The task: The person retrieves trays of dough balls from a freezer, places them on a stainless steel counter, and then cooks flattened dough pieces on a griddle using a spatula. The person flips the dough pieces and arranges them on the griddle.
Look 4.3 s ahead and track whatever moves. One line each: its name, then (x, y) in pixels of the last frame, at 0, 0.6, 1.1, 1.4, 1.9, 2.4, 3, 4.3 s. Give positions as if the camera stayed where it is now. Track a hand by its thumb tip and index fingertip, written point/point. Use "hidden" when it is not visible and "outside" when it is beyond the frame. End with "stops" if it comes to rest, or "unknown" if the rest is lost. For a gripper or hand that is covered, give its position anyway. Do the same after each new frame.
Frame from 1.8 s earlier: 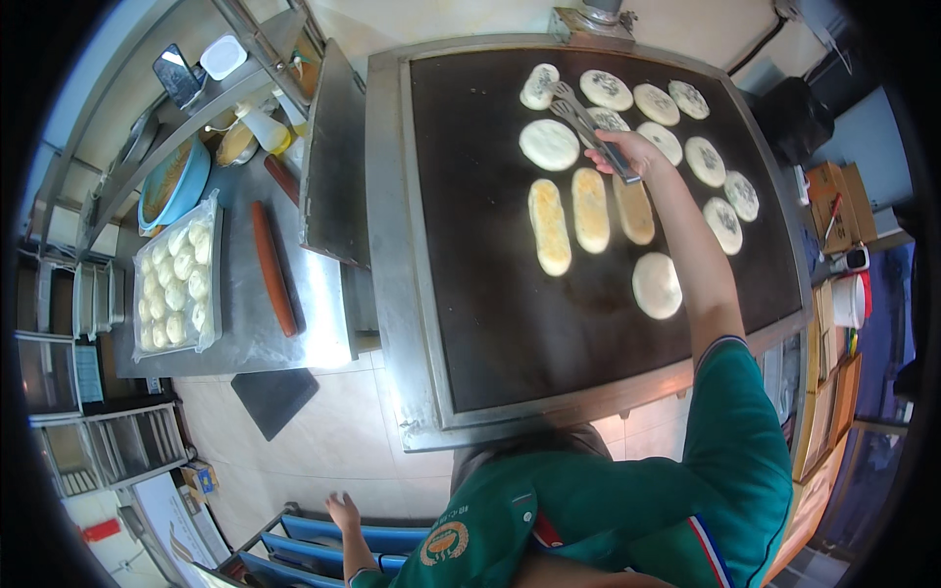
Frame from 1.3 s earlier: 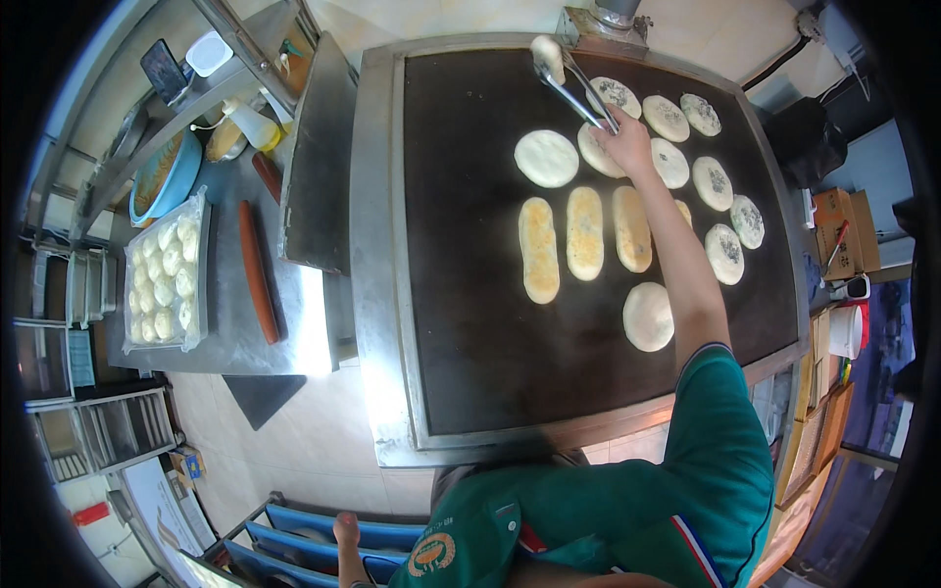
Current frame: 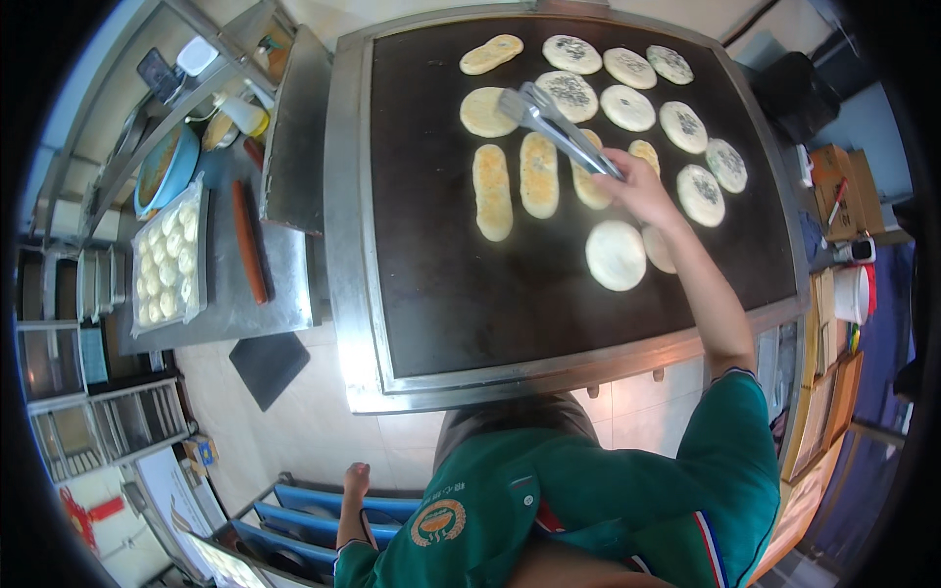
metal tongs: (562, 132) (667, 153) (696, 161) (763, 246) (738, 189) (725, 294) (638, 283) (718, 245)
seeded round flatbread: (725, 165) (725, 165) (725, 165) (725, 165) (725, 147) (720, 124) stops
plain round flatbread: (615, 256) (615, 256) (615, 256) (615, 256) (615, 256) (607, 247) (596, 251) (596, 251)
left hand: (368, 465)/(365, 466) (393, 453)/(395, 457) (459, 451)/(448, 449) (418, 444)/(398, 445) (454, 370)/(422, 354) (626, 280)/(618, 234) (560, 292)/(540, 255) (543, 323)/(537, 290)
right hand: (599, 177)/(596, 158) (680, 163)/(673, 170) (718, 204)/(715, 186) (775, 261)/(767, 269) (743, 196)/(735, 198) (748, 316)/(739, 314) (673, 328)/(679, 292) (727, 259)/(718, 261)

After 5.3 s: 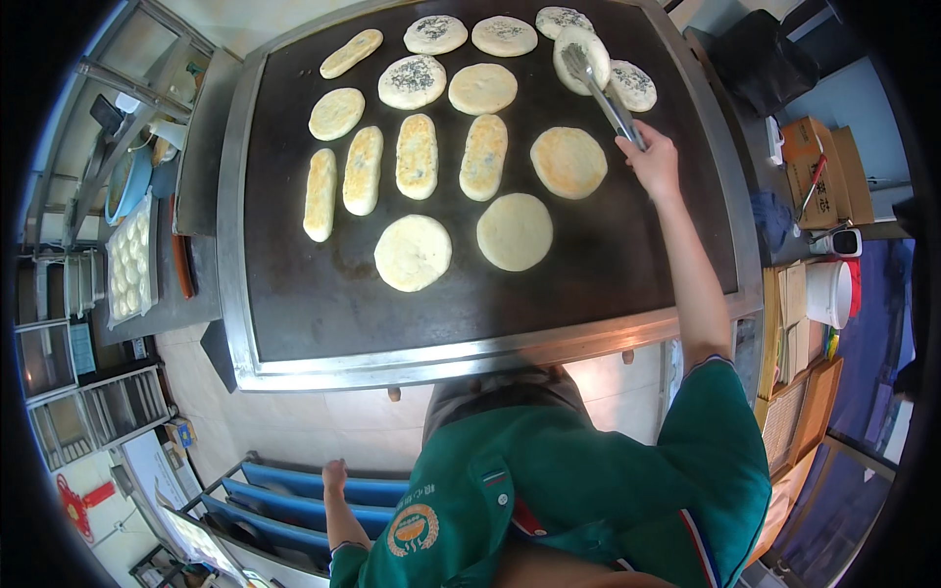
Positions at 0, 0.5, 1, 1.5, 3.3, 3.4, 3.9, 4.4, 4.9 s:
metal tongs: (604, 97) (652, 145) (667, 156) (690, 165) (596, 86) (583, 82) (536, 73) (524, 35) (465, 55)
seeded round flatbread: (581, 60) (566, 91) (566, 91) (584, 102) (549, 66) stops
seeded round flatbread: (631, 85) (626, 84) (646, 97) (668, 108) (612, 109) stops
left hand: (343, 457)/(344, 463) (339, 441)/(333, 444) (504, 154)/(494, 110) (603, 117)/(578, 78) (473, 44)/(459, 22) (430, 69)/(419, 46) (291, 178)/(280, 154) (205, 339)/(194, 331) (248, 406)/(237, 399)
right hand: (617, 141)/(623, 130) (657, 151)/(648, 163) (672, 166)/(663, 169) (697, 187)/(687, 185) (619, 107)/(615, 106) (602, 94)/(595, 109) (537, 66)/(532, 80) (544, 69)/(553, 66) (468, 51)/(470, 61)

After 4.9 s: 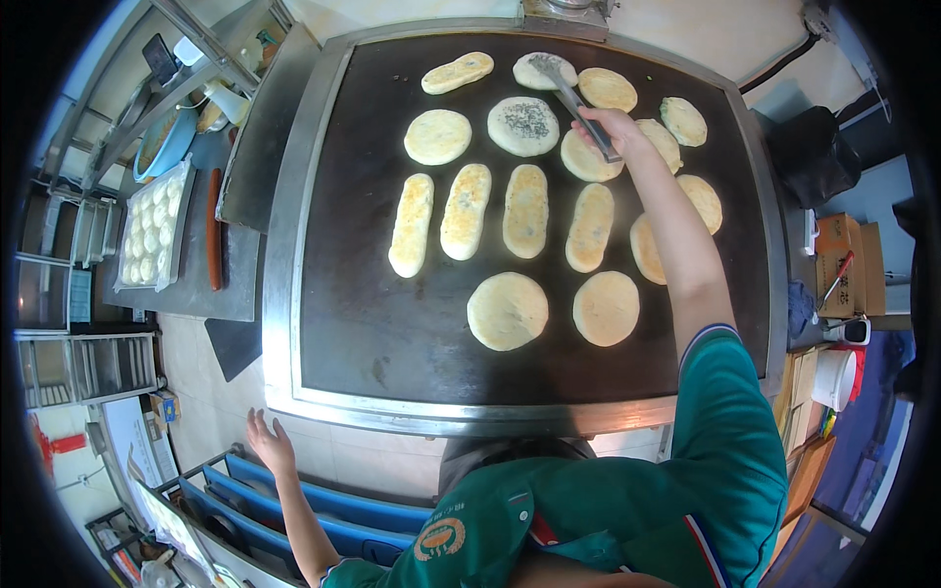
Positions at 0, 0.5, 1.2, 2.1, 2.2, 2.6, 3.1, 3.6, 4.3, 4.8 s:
metal tongs: (578, 112) (619, 178) (536, 172) (777, 464) (773, 479) (772, 493) stops
left hand: (270, 422)/(258, 412) (289, 428)/(277, 418) (283, 463)/(272, 459) (444, 443)/(433, 441) (456, 449)/(446, 448) (505, 446)/(496, 442) (504, 466)/(498, 468) (499, 469)/(494, 466) (512, 482)/(501, 477) (487, 391)/(465, 372)
right hand: (581, 108)/(577, 117) (634, 190)/(628, 200) (573, 215)/(581, 183) (758, 476)/(760, 482) (756, 488)/(759, 495) (761, 485)/(774, 486) (761, 451)/(775, 447) (760, 449)/(774, 446) (767, 428)/(780, 426) (769, 374)/(784, 359)

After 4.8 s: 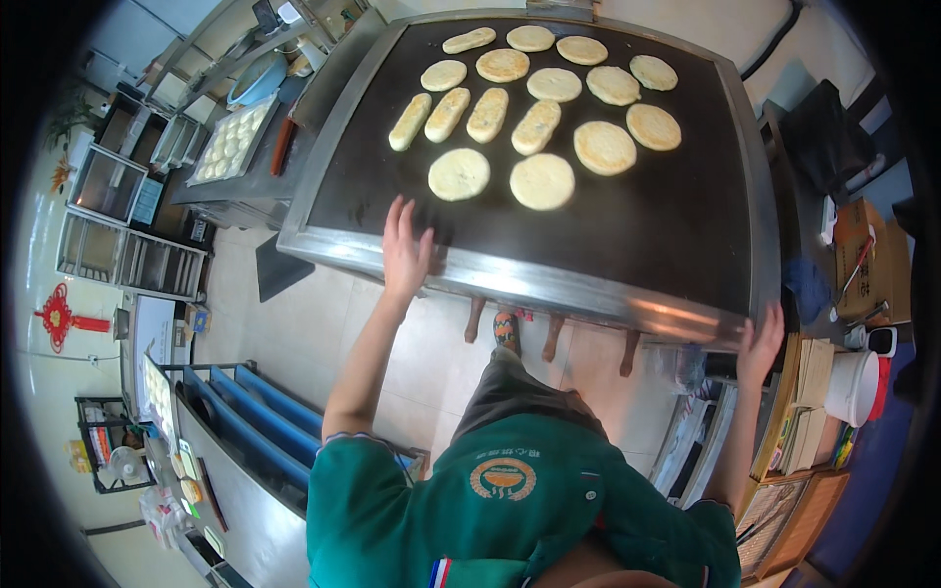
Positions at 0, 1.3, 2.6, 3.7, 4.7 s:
plain round flatbread: (554, 85) (533, 79) (518, 77) stops
seeded flatbread with green filling: (653, 72) (653, 72) (634, 79) (622, 78) (621, 74)
seeded round flatbread: (613, 85) (613, 85) (572, 95) (579, 83) (574, 80)
seeded round flatbread: (604, 147) (604, 147) (604, 147) (604, 147) (588, 131)
left hand: (428, 232)/(411, 204) (522, 71)/(521, 49) (584, 75)/(584, 48) (603, 113)/(601, 83) (552, 125)/(552, 94)
right hand: (753, 322)/(770, 304) (545, 85)/(569, 76) (649, 87)/(667, 80) (620, 97)/(642, 78) (587, 161)/(600, 132)

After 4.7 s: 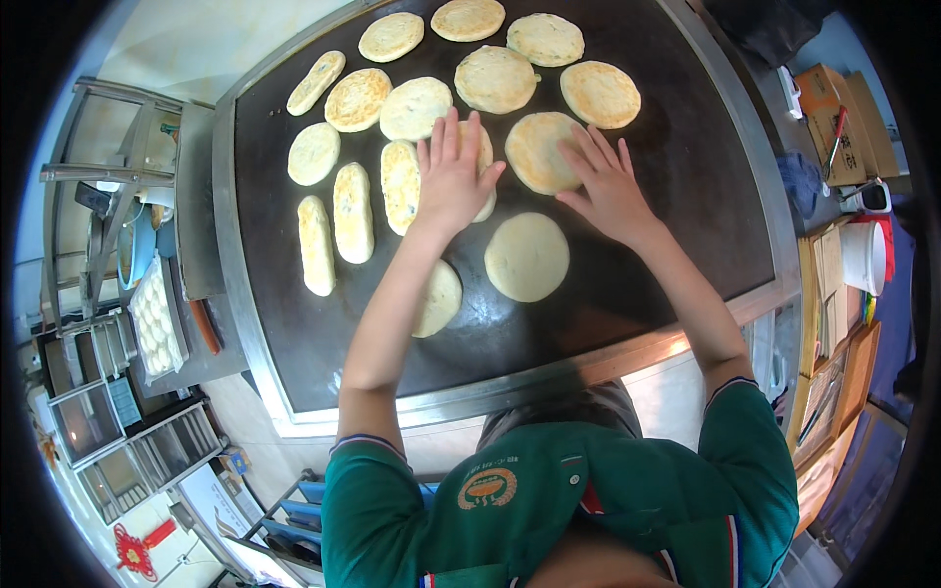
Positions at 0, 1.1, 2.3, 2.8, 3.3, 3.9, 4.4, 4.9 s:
plain round flatbread: (435, 298) (435, 298) (414, 271) stops
round flatbread with seed dot: (526, 257) (526, 257) (508, 251) (517, 235) (525, 235) stops
left hand: (494, 163)/(472, 117) (708, 398)/(709, 381) (447, 294)/(409, 247) (335, 239)/(304, 222) (345, 325)/(310, 301) (285, 473)/(264, 463) (284, 453)/(275, 448) (280, 475)/(274, 469)
right hand: (562, 195)/(563, 148) (797, 358)/(811, 350) (541, 270)/(542, 223) (510, 273)/(505, 214) (456, 287)/(441, 238) (334, 128)/(362, 88) (278, 167)/(268, 159) (219, 371)/(214, 362)

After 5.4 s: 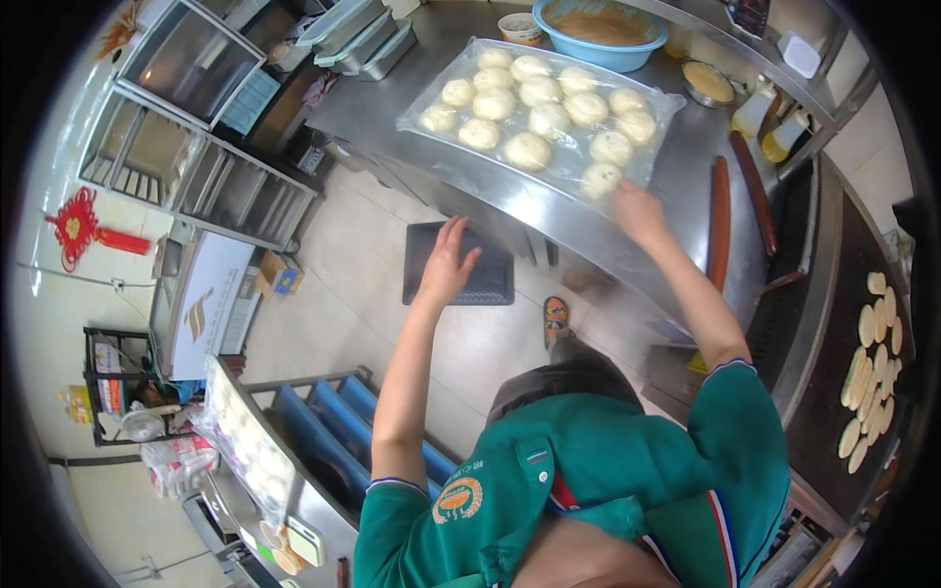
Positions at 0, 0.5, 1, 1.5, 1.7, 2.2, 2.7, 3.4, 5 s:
clear plastic sheet: (541, 118) (537, 118) (478, 63) (301, 212) (273, 206) (190, 193) (121, 151) (132, 143) hidden
left hand: (475, 253)/(462, 221) (411, 136)/(414, 116) (336, 50)/(338, 45) (284, 279)/(277, 269) (261, 230)/(246, 219) (181, 189)/(182, 188) (150, 183)/(149, 179) (166, 194)/(165, 186) (479, 131)/(495, 123)
right hand: (621, 201)/(616, 195) (634, 211)/(634, 203) (671, 77)/(692, 63) (331, 151)/(322, 156) (248, 185)/(245, 189) (199, 192)/(194, 171) (116, 130)/(108, 136) (114, 124)/(115, 115) (551, 241)/(570, 234)

